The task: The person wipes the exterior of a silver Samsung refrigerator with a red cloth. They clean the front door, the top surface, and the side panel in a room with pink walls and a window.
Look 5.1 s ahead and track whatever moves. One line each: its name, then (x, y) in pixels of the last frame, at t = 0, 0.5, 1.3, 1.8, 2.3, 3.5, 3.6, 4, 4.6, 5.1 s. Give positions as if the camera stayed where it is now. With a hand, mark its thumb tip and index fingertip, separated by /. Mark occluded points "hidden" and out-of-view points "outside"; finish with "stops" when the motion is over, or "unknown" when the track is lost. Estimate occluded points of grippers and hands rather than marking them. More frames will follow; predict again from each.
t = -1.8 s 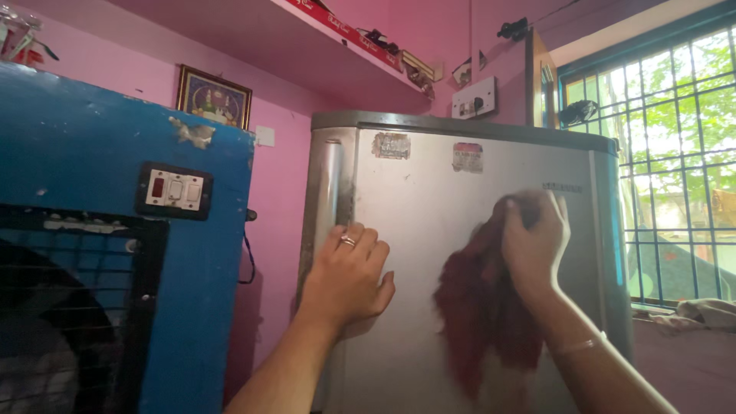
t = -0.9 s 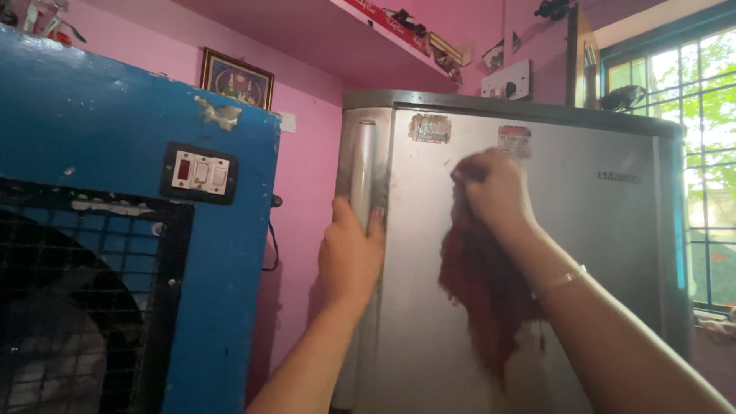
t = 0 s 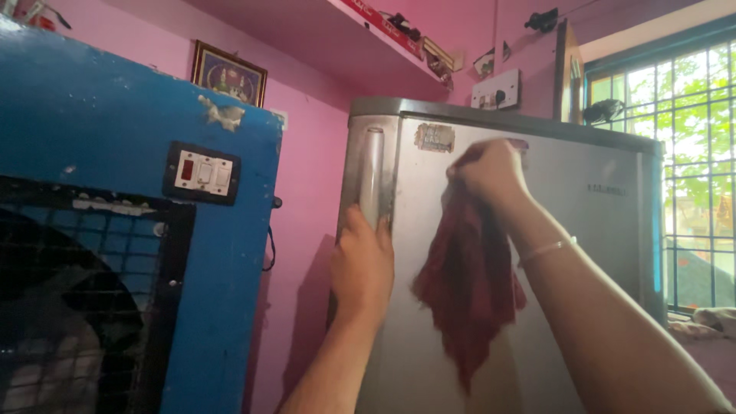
dark red cloth: (466, 276) (463, 289) (455, 290) (464, 269) (461, 264) (531, 269) (531, 276) (527, 281) (516, 288) (521, 276)
right hand: (453, 171)/(459, 166) (450, 181)/(460, 176) (453, 182)/(462, 177) (452, 150)/(460, 145) (454, 149)/(461, 144) (530, 163)/(536, 159) (528, 173)/(533, 167) (521, 170)/(529, 165) (520, 172)/(530, 164) (518, 164)/(529, 158)

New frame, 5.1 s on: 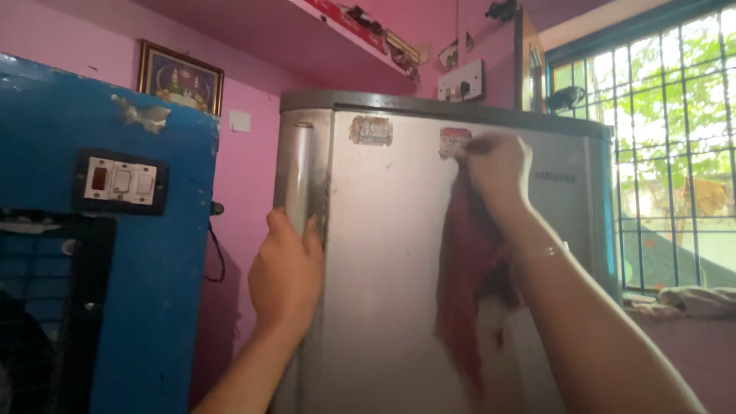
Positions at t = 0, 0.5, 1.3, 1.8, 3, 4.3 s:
dark red cloth: (467, 270) (465, 270) (445, 274) (446, 282) (450, 271) (449, 274)
right hand: (458, 155)/(470, 148) (458, 153)/(470, 146) (445, 156)/(451, 148) (444, 168)/(453, 160) (442, 158)/(448, 152) (447, 157)/(459, 153)

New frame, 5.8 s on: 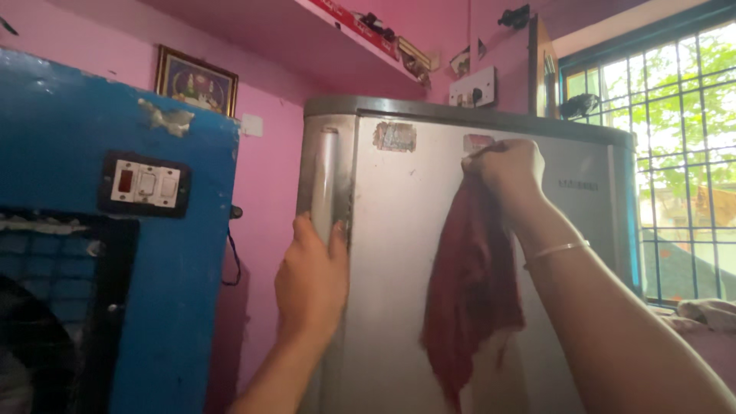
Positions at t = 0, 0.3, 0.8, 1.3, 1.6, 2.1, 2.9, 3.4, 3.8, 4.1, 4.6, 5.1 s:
dark red cloth: (469, 285) (468, 289) (471, 319) (501, 329) (485, 335) (483, 345) (591, 334) (520, 312) (513, 299) (513, 293) (513, 291) (494, 300)
left hand: (338, 225)/(310, 221) (338, 228)/(312, 225) (353, 233)/(320, 195) (450, 321)/(449, 273) (421, 234)/(421, 209) (474, 202)/(481, 194) (566, 300)/(535, 261) (335, 200)/(309, 149) (351, 199)/(339, 153) (351, 198)/(337, 162) (341, 204)/(338, 175) (330, 209)/(332, 178)
right hand: (468, 163)/(479, 161) (467, 167)/(477, 162) (480, 211)/(487, 210) (515, 218)/(511, 221) (554, 197)/(522, 224) (513, 249)/(501, 248) (603, 224)/(584, 225) (499, 173)/(515, 144) (491, 167)/(494, 147) (484, 168)/(473, 143) (475, 173)/(461, 148) (471, 177)/(460, 145)

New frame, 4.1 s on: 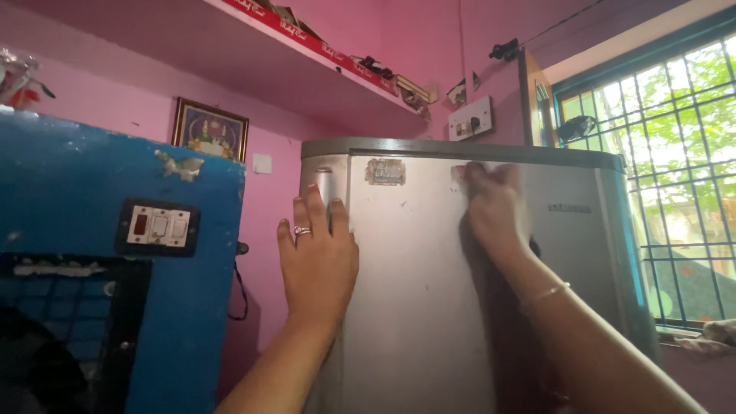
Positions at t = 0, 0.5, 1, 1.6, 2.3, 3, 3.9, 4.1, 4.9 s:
dark red cloth: (508, 316) (507, 314) (489, 324) (497, 334) (503, 335) (507, 370) (506, 242) (514, 217) (490, 242)
left hand: (347, 233)/(332, 201) (338, 239)/(333, 212) (328, 244)/(328, 215) (329, 248)/(332, 225) (331, 252)/(332, 230) (326, 237)/(312, 194) (332, 254)/(313, 223) (322, 264)/(300, 246) (429, 152)/(409, 141)
right hand: (471, 198)/(459, 175) (462, 203)/(448, 180) (459, 207)/(447, 178) (468, 221)/(452, 188) (467, 207)/(451, 182) (467, 229)/(454, 208) (470, 175)/(471, 158) (477, 160)/(478, 149) (477, 180)/(480, 176)

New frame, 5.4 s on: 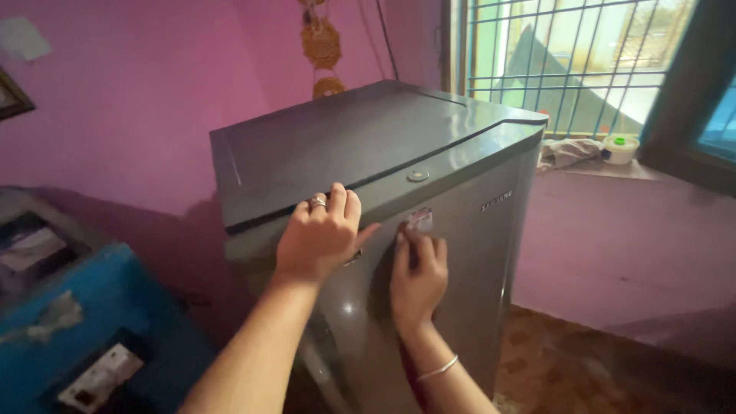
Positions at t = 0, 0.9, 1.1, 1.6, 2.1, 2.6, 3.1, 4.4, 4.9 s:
dark red cloth: (409, 362) (379, 288) (381, 292) (400, 304) (407, 297) (414, 296) (410, 297) (409, 249) (401, 283)
right hand: (402, 235)/(405, 227) (400, 231)/(404, 227) (413, 219)/(415, 213) (399, 233)/(401, 227) (400, 231)/(403, 226) (404, 228)/(406, 220) (399, 229)/(400, 222) (402, 224)/(404, 222) (409, 223)/(410, 223)

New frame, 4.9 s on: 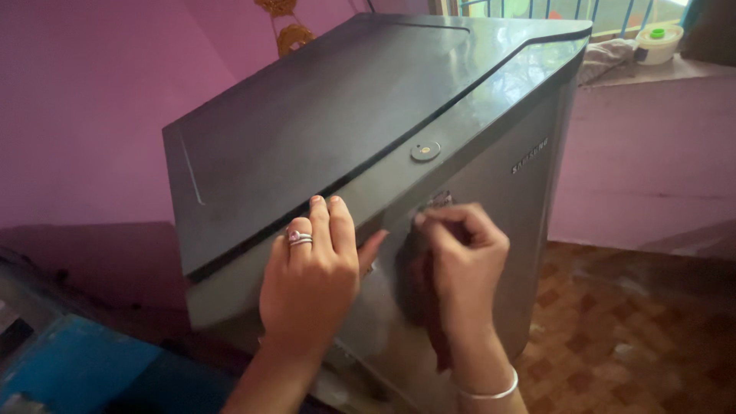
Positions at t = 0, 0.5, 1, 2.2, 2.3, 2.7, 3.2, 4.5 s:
dark red cloth: (432, 308) (455, 336) (457, 331) (445, 257) (414, 319) (452, 336) (417, 307) outside
left hand: (378, 234)/(328, 201) (378, 232)/(328, 200) (376, 233)/(326, 200) (375, 240)/(324, 205) (376, 241)/(326, 207) (375, 239)/(325, 207) (374, 237)/(324, 205) (452, 386)/(450, 379)
right hand: (429, 220)/(430, 219) (417, 230)/(419, 225) (416, 230)/(419, 227) (430, 221)/(435, 222) (445, 204)/(446, 205) (425, 236)/(427, 232) (442, 208)/(442, 208) (511, 349)/(489, 314)

